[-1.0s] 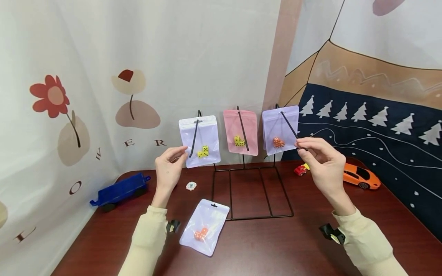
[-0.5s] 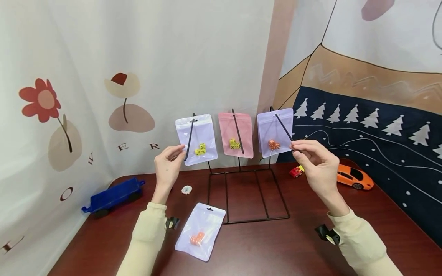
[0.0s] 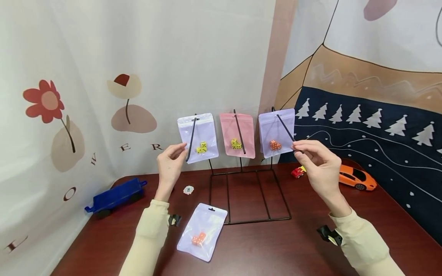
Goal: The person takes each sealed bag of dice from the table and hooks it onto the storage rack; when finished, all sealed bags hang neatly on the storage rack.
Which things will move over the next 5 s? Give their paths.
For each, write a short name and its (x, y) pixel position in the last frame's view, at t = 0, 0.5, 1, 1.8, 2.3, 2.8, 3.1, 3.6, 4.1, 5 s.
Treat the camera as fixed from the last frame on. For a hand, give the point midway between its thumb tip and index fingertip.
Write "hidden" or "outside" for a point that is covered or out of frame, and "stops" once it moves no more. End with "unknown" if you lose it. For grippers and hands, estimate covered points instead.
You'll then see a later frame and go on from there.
lavender bag of orange dice: (202, 232) (202, 232) (202, 232) (202, 232) (202, 232) (202, 232) (204, 233) (206, 235) (206, 232) (201, 213)
left hand: (180, 147) (177, 147) (172, 151) (182, 211) (181, 225) (181, 229) (182, 232) (181, 235) (182, 233) (173, 225)

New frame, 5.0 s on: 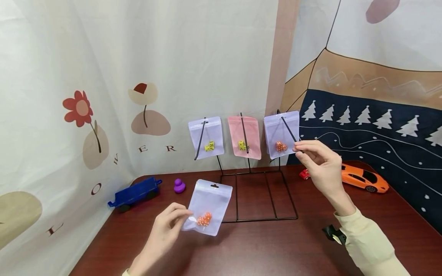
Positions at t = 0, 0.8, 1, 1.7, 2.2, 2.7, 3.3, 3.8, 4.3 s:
lavender bag of orange dice: (208, 207) (198, 186) (196, 183) (198, 179) (201, 173) (203, 165) (204, 157) (206, 153) (207, 149)
left hand: (183, 216) (176, 201) (176, 200) (178, 195) (181, 187) (184, 178) (187, 170) (189, 165) (190, 160)

